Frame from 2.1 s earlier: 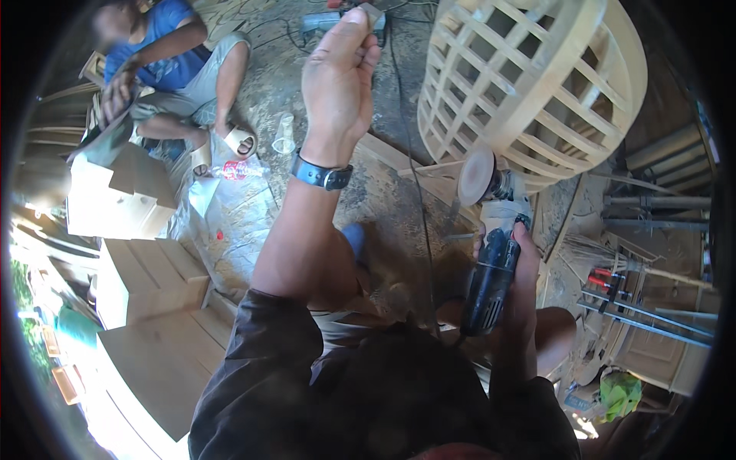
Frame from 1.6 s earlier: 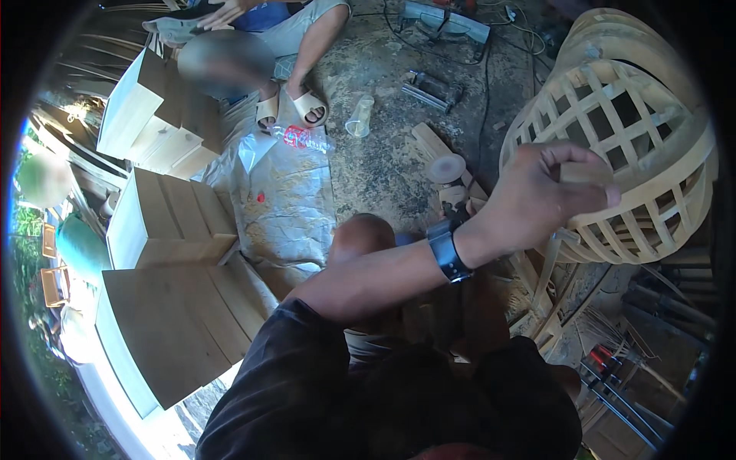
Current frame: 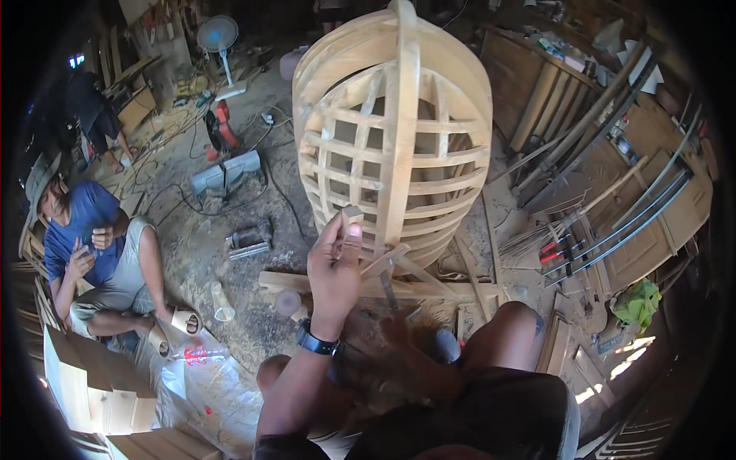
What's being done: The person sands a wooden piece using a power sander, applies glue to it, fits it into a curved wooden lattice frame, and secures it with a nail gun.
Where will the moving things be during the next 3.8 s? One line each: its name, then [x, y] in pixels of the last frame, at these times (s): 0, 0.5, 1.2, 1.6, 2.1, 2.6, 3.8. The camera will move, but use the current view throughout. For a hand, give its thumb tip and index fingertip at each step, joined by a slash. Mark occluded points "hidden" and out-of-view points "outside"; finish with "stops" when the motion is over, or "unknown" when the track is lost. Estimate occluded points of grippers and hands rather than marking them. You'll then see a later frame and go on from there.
small wooden piece: [352, 219] [416, 208] [442, 183] stops
left hand: [359, 229]/[354, 213] [425, 218]/[410, 200] [444, 198]/[434, 182] [440, 191]/[433, 179] [439, 188]/[434, 183] [433, 186]/[427, 178] [441, 193]/[433, 179]
right hand: [380, 317]/[388, 312] [440, 212]/[433, 204] [448, 183]/[440, 181] [442, 179]/[436, 178] stops

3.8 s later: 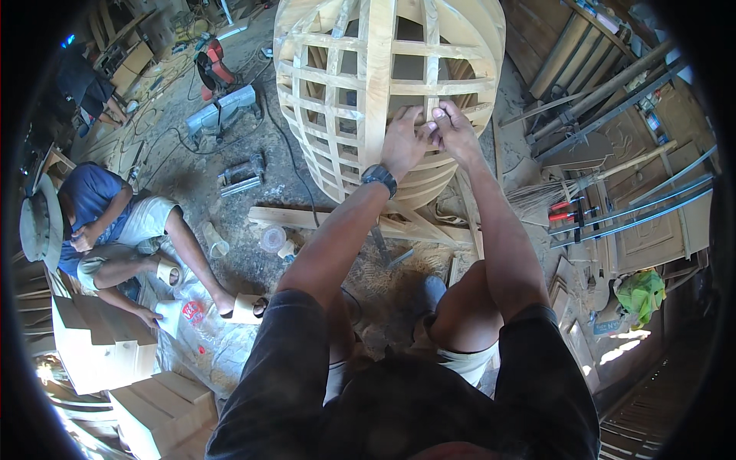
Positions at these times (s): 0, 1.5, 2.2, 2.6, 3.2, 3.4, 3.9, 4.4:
small wooden piece: [432, 110] [435, 98] [436, 107] [434, 108] [428, 119] [422, 132] [320, 137] hidden
left hand: [432, 125]/[424, 108] [433, 92]/[430, 95] [435, 114]/[427, 108] [436, 114]/[428, 116] [420, 132]/[423, 126] [402, 151]/[407, 142] [322, 138]/[326, 131] [327, 123]/[318, 110]
right hand: [434, 112]/[431, 112] [432, 105]/[422, 105] [431, 103]/[443, 80] [433, 105]/[442, 80] [424, 108]/[437, 110] [414, 98]/[430, 100] [429, 93]/[435, 94] [400, 90]/[417, 96]

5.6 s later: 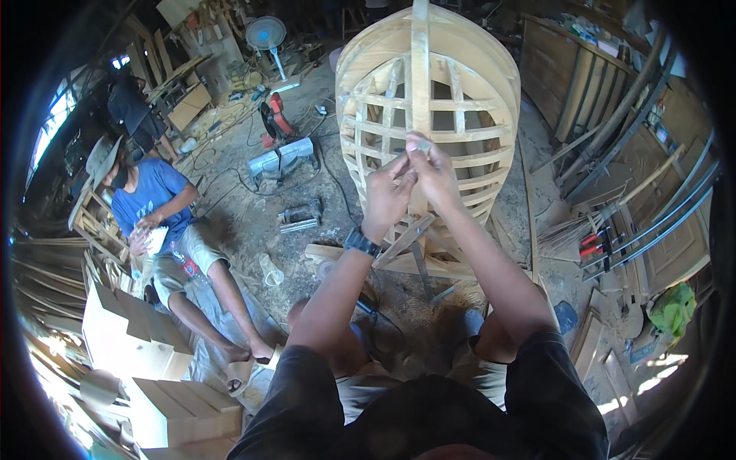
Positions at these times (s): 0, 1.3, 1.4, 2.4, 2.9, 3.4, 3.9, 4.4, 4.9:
black and silver angle grinder with sanding disc: [361, 301] [344, 293] [346, 287] [448, 251] [457, 240] [452, 248] stops
small wooden piece: [419, 149] [234, 199] [236, 195] [284, 170] [372, 191] [398, 195] [399, 202] [399, 206] [402, 210]
left hand: [413, 174]/[413, 150] [229, 204]/[234, 199] [229, 201]/[235, 195] [283, 172]/[287, 170] [378, 196]/[377, 187] [399, 202]/[396, 191] [401, 208]/[398, 195] [403, 213]/[401, 198] [406, 216]/[403, 201]
right hand: [410, 145]/[408, 141] [350, 314]/[356, 317] [349, 306]/[354, 310] [479, 212]/[453, 196] [473, 216]/[451, 217] [481, 214]/[446, 230] stops

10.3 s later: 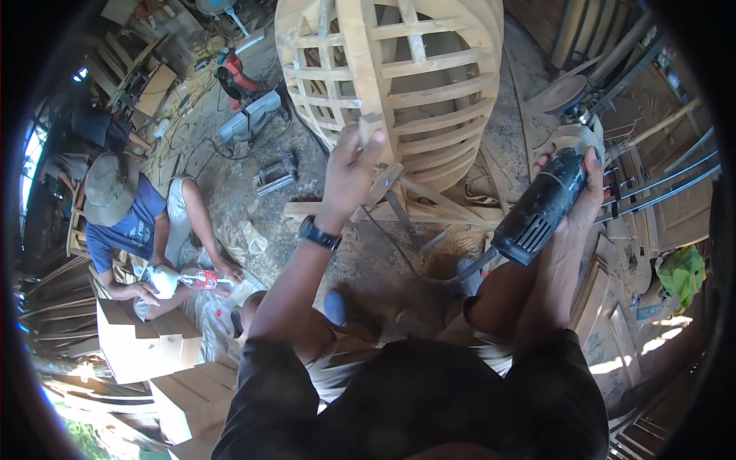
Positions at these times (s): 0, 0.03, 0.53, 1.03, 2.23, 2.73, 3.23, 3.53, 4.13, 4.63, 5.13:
black and silver angle grinder with sanding disc: [557, 184] [568, 184] [637, 184] [629, 181] [635, 213] [623, 178] [564, 249] [397, 290] [297, 255] [319, 252] [332, 251]
small wooden piece: [370, 128] [382, 121] [419, 83] [416, 81] [417, 74] [416, 75] [381, 109] [197, 170] [191, 207] [226, 192] [263, 177]
left hand: [381, 137]/[378, 122] [392, 130]/[387, 115] [425, 90]/[419, 86] [423, 87]/[414, 89] [418, 69]/[421, 75] [420, 70]/[421, 72] [384, 103]/[383, 96] [181, 175]/[187, 161] [189, 208]/[191, 196] [295, 214]/[288, 211] [273, 172]/[274, 167]
right hand: [592, 152]/[558, 142] [596, 154]/[564, 144] [616, 172]/[583, 159] [611, 171]/[579, 157] [608, 168]/[576, 156] [615, 176]/[580, 161] [620, 185]/[577, 151] [550, 193]/[488, 179] [330, 231]/[322, 247] [332, 259]/[338, 249] [354, 262]/[359, 254]

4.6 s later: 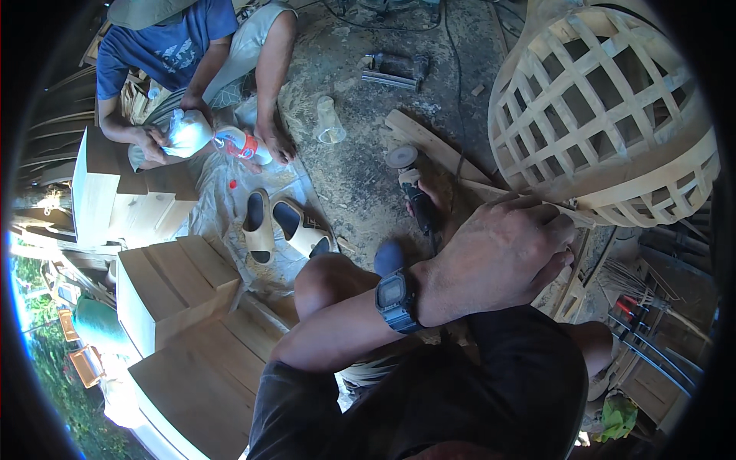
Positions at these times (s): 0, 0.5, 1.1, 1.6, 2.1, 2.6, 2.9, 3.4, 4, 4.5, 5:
black and silver angle grinder with sanding disc: [416, 198] [436, 210] [501, 249] stops
small wooden piece: [502, 131] [546, 155] [644, 197] [644, 169] [645, 166] [647, 172] [647, 173] [650, 176] [646, 173] [645, 170] [643, 168]
left hand: [561, 256]/[554, 240] [567, 170]/[558, 151] [650, 205]/[645, 181] [653, 174]/[651, 173] [651, 170]/[645, 169] [648, 186]/[642, 175] [647, 184]/[639, 175] [648, 190]/[644, 172] [655, 180]/[656, 140] [657, 173]/[651, 139] [656, 173]/[653, 138]
right hand: [408, 200]/[418, 192] [432, 221]/[441, 215] [653, 201]/[661, 198] [635, 182]/[632, 172] [639, 183]/[635, 175] [652, 175]/[661, 162] [652, 177]/[661, 159] [669, 179]/[678, 174] [639, 180]/[633, 173] [639, 178]/[632, 175] [637, 177]/[634, 164]

